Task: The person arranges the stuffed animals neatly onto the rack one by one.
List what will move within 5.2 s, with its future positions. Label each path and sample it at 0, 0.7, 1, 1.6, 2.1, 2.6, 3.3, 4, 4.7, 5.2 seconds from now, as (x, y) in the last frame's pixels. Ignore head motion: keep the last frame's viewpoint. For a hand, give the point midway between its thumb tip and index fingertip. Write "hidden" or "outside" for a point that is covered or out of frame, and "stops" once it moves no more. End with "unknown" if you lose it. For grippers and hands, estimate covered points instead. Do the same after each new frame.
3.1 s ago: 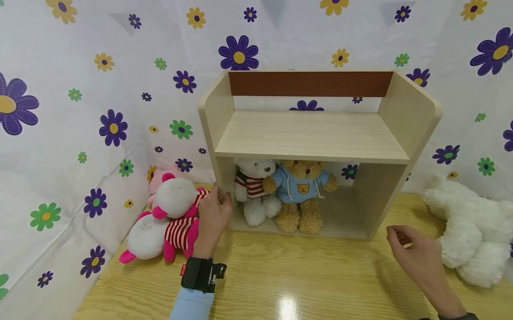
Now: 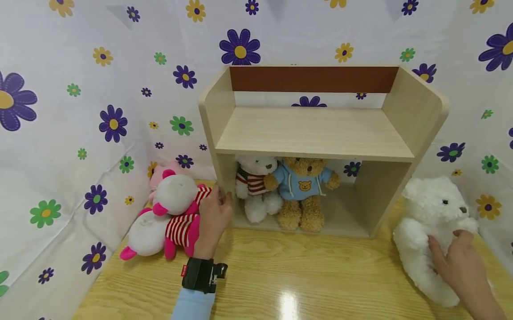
plain white teddy bear: (433, 232) (430, 235) (426, 235) (427, 237) (436, 241) (424, 240) (384, 238) (350, 202) (347, 191) (346, 188)
right hand: (426, 231) (416, 233) (411, 226) (410, 228) (416, 232) (400, 233) (369, 237) (341, 196) (339, 182) (331, 179)

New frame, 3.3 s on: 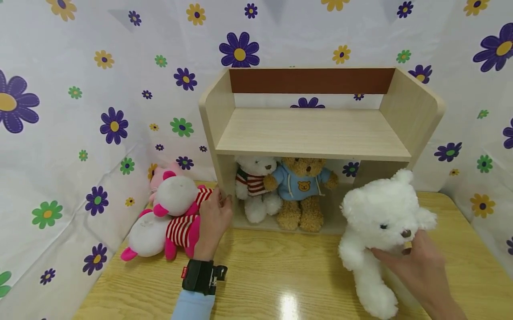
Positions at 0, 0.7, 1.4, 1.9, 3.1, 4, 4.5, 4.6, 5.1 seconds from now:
plain white teddy bear: (382, 236) (349, 201) (346, 191) (345, 188) stops
right hand: (368, 235) (340, 195) (338, 182) (330, 179) (319, 177) (312, 203) (313, 200) (314, 200) (319, 205)

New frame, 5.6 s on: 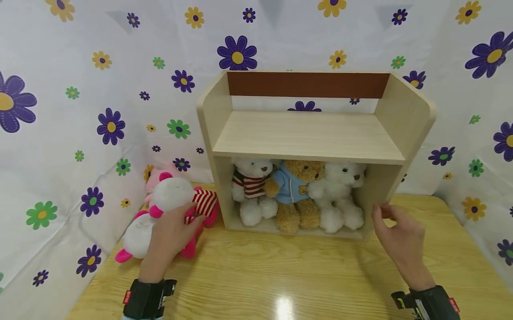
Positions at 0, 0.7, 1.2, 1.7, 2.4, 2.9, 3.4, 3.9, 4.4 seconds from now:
pink panda plush with yellow glasses: (155, 236) (159, 235) (172, 238) (202, 229) (187, 241) (177, 249) (177, 247) (187, 244) (226, 223)
left hand: (198, 208) (183, 233) (186, 229) (185, 217) unknown
right hand: (360, 205) (367, 189) (366, 191) (367, 193) (366, 193) (367, 194) stops

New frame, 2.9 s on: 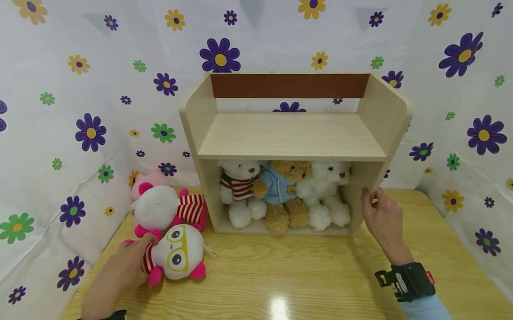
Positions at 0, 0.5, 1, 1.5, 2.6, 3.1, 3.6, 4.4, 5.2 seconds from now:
pink panda plush with yellow glasses: (164, 255) (164, 253) (174, 250) (212, 226) (233, 166) (250, 141) (297, 116) (355, 99) (349, 88)
left hand: (154, 252) (151, 251) (165, 249) (202, 232) (224, 183) (240, 157) (281, 146) (328, 127) (337, 124)

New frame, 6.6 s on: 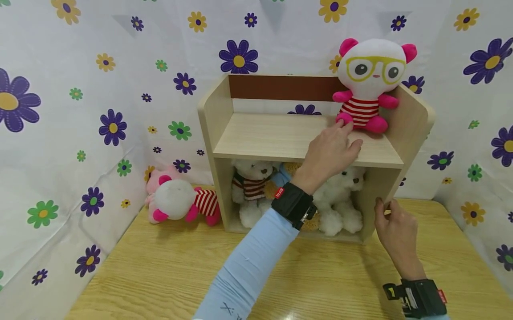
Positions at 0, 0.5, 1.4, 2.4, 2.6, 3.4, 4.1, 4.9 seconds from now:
left hand: (342, 134) (344, 141) (341, 214) (302, 238) (291, 236) (226, 231) (196, 215) (195, 217)

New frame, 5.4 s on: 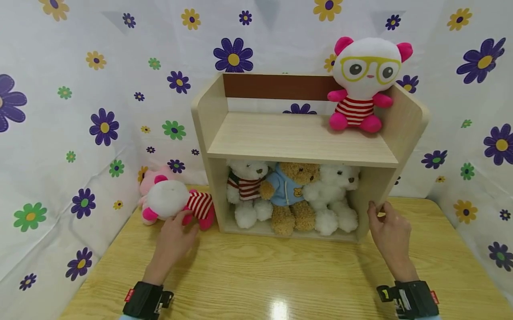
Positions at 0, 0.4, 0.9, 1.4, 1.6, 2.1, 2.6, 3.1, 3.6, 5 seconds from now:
pink panda plush with yellow glasses: (180, 201) (180, 209) (185, 213) (190, 222) (190, 222) (191, 221) (191, 221) (190, 221) (182, 213) (159, 186)
left hand: (190, 214) (181, 212) (185, 218) (183, 216) (182, 218) (184, 225) (184, 224) (178, 222) (173, 219) (165, 201)

